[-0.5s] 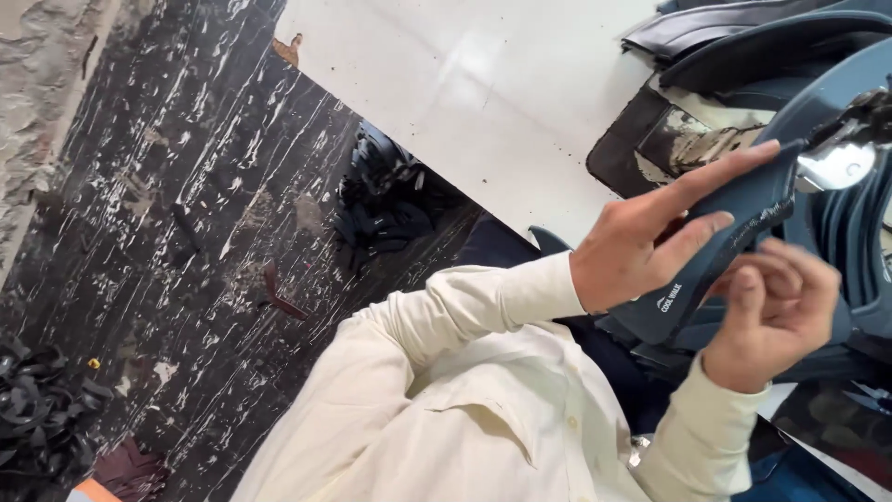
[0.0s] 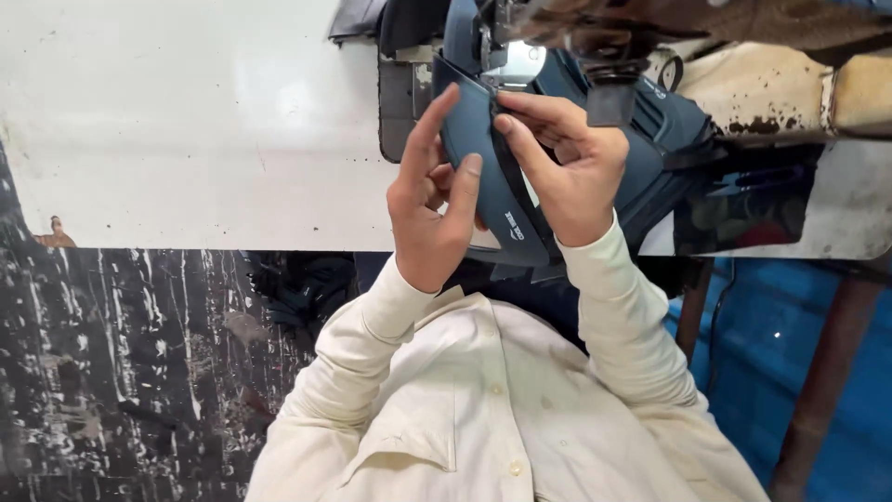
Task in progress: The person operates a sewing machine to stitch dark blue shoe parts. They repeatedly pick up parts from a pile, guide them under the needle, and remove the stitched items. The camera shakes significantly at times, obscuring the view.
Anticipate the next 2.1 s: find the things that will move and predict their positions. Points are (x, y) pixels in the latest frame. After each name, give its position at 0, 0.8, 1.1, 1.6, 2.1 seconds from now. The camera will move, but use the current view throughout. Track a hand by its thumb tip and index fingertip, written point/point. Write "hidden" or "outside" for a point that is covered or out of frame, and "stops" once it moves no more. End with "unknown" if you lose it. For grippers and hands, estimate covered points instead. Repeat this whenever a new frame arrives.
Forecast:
dark blue shoe part with white logo: (488, 174) (474, 148) (466, 128) (467, 82) (473, 84)
left hand: (474, 166)/(448, 99) (467, 187)/(433, 115) (451, 159)/(437, 97) (455, 68)/(445, 19) (469, 68)/(471, 46)
right hand: (508, 127)/(511, 96) (499, 116)/(496, 94) (497, 116)/(494, 94) (497, 108)/(495, 90) (585, 105)/(590, 90)

